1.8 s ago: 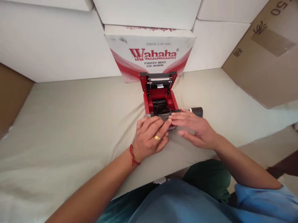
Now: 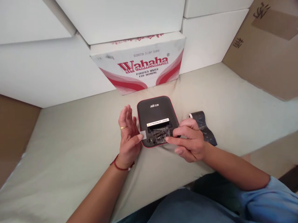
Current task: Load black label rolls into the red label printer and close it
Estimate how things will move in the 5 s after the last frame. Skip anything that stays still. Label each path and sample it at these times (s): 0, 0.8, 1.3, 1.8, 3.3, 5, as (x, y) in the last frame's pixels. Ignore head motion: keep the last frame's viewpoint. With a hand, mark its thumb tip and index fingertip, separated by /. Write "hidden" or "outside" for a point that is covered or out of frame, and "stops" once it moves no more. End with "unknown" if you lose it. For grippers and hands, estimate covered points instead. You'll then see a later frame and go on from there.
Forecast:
black label roll with crinkled tail: (159, 133) (157, 120) (160, 121) (184, 155) stops
black label roll with white core: (202, 126) (202, 126) (202, 126) (204, 134) (164, 117) (162, 112)
left hand: (141, 132)/(127, 107) (147, 133)/(135, 105) (149, 129)/(141, 105) (146, 132)/(140, 105) (150, 129)/(143, 104) (151, 128)/(144, 103)
right hand: (174, 153)/(162, 142) (164, 114)/(159, 118) (164, 115)/(160, 113) (191, 128)/(188, 126) (157, 108)/(158, 107) (152, 108)/(154, 105)

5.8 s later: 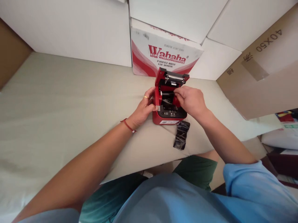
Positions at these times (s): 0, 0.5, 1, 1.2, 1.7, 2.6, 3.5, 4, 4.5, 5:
black label roll with white core: (168, 100) (167, 100) (169, 99) (186, 102) (172, 106) (170, 107) (170, 103) (171, 104) (173, 108) (173, 108)
left hand: (157, 108)/(157, 87) (159, 108)/(157, 87) (158, 108)/(158, 88) (158, 108)/(158, 88) (158, 108)/(158, 87) (158, 108)/(158, 88) (167, 121)/(178, 116) (165, 120)/(178, 115) (151, 106)/(163, 100) (154, 109)/(164, 98)
right hand: (177, 93)/(173, 93) (170, 93)/(167, 94) (173, 95)/(170, 97) (192, 89)/(185, 89) (172, 100)/(168, 94) (169, 99)/(166, 94) (189, 99)/(181, 92) (197, 78)/(176, 85) (187, 107)/(175, 104) (178, 117)/(178, 100)

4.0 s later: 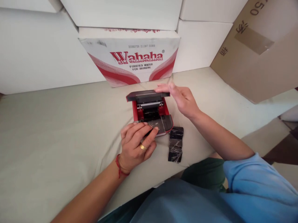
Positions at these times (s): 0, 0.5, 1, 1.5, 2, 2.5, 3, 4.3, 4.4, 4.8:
red label printer with black lid: (150, 111) (151, 113) (153, 115) (151, 115) (151, 112) (153, 111) (154, 111) (149, 106) stops
black label roll with white core: (152, 116) (151, 124) (151, 124) (151, 124) (151, 124) (154, 116) (155, 115) (186, 167) (181, 164) (187, 159)
left hand: (151, 136)/(161, 129) (128, 126)/(140, 114) (129, 130)/(138, 114) (137, 126)/(127, 101) (139, 125)/(130, 101) (136, 115)/(135, 105) (137, 114)/(134, 102) (148, 148)/(151, 140) (170, 199)/(170, 184) (182, 166)/(177, 146)
right hand: (169, 81)/(152, 93) (171, 116)/(157, 115) (161, 131)/(156, 112) (165, 140)/(156, 131) (168, 140)/(158, 133) (151, 103)/(151, 107) (154, 107)/(153, 103) (156, 135)/(148, 139) (157, 134)/(148, 137) (175, 123)/(166, 119)

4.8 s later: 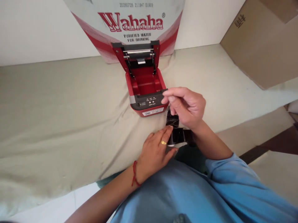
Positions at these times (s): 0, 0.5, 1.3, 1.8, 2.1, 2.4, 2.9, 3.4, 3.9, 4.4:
red label printer with black lid: (144, 82) (144, 82) (144, 82) (144, 82) (144, 82) (144, 82) (144, 82) (144, 82) (144, 82) (145, 88)
black label roll with white core: (180, 136) (183, 134) (165, 102) (155, 94) (144, 88) (144, 86) (143, 89) (137, 88) (142, 88) (144, 92)
left hand: (176, 145)/(172, 126) (175, 144)/(175, 128) (146, 118)/(111, 75) (131, 103)/(128, 91) (144, 114)/(143, 97) (141, 106)/(142, 96) (143, 103)/(148, 102) (148, 110)/(151, 105) (145, 112)/(149, 107) (143, 112)/(150, 108)
right hand: (169, 97)/(160, 95) (209, 122)/(204, 122) (169, 112)/(165, 99) (157, 82)/(152, 79) (151, 80)/(150, 79) (153, 80)/(149, 77) (152, 83)/(148, 81) (151, 97)/(144, 95) (166, 80)/(156, 72) (169, 38)/(149, 57)

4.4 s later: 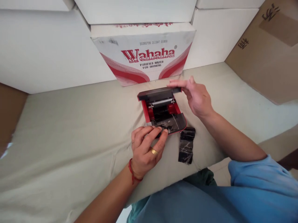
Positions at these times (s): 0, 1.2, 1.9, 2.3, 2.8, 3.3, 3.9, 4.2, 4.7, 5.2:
black label roll with crinkled tail: (187, 144) (187, 144) (187, 144) (187, 144) (187, 144) (187, 144) (187, 144) (186, 145) (185, 150) (163, 147)
black label roll with white core: (162, 117) (164, 126) (164, 126) (164, 126) (163, 116) (163, 119) (205, 138) (203, 153) stops
left hand: (160, 136)/(168, 133) (147, 125)/(150, 115) (151, 126)/(139, 97) (150, 126)/(142, 99) (152, 128)/(144, 99) (151, 125)/(144, 100) (151, 126)/(144, 99) (151, 125)/(145, 99) (152, 123)/(145, 99) (152, 121)/(146, 98)
right hand: (190, 75)/(167, 86) (180, 142)/(169, 130) (180, 139)/(171, 133) (173, 112)/(166, 115) (158, 104)/(161, 105) (175, 113)/(176, 108) (199, 120)/(196, 121) (187, 135)/(183, 129) (188, 139)/(182, 131) (177, 134)/(168, 119)

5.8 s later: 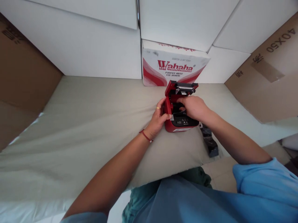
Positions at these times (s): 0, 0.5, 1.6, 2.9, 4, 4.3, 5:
black label roll with crinkled tail: (179, 110) (179, 109) (186, 109) hidden (181, 111) (177, 114) (207, 136)
left hand: (171, 116)/(167, 98) (171, 116)/(166, 98) (182, 132)/(192, 123) (164, 113)/(171, 110) (168, 116)/(161, 98) (169, 115)/(165, 99) (169, 117)/(165, 99)
right hand: (182, 108)/(177, 104) (181, 104)/(177, 103) (189, 139)/(184, 126) (195, 114)/(183, 112) (190, 108)/(182, 107) (180, 105)/(177, 107) (212, 132)/(204, 131)

